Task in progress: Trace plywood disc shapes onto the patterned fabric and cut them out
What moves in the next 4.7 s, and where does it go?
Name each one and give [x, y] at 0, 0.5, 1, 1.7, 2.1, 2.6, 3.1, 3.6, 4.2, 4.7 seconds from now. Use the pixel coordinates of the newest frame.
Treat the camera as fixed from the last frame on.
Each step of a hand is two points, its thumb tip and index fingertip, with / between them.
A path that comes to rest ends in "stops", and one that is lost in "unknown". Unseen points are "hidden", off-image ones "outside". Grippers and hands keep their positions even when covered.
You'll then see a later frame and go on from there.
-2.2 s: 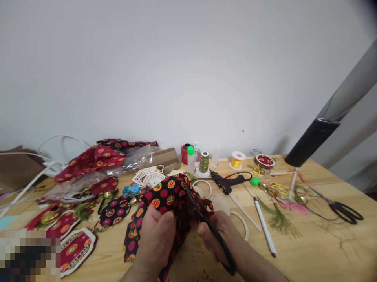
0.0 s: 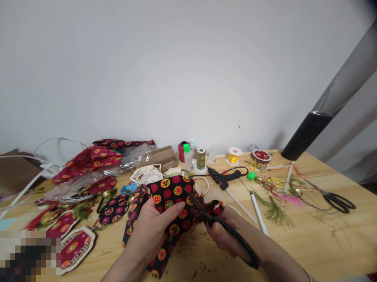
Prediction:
large black scissors: [219, 223] [220, 224] [220, 224] [222, 226] [221, 227] [221, 229] [221, 228] [223, 222] [209, 225] [203, 222]
left hand: [186, 200]/[178, 180] [186, 201]/[179, 180] [187, 202]/[184, 192] [190, 206]/[187, 196] [190, 211]/[189, 198] [191, 214]/[189, 203] [190, 216]/[187, 205] [176, 209]/[180, 192] [174, 197]/[171, 186] [163, 187]/[159, 173]
right hand: [208, 236]/[215, 236] [210, 235]/[215, 234] [211, 234]/[222, 238] [208, 239]/[230, 238] [207, 239]/[224, 240] [205, 241]/[228, 242] [206, 247]/[225, 245] [208, 231]/[226, 234] [189, 233]/[212, 237] [182, 228]/[204, 235]

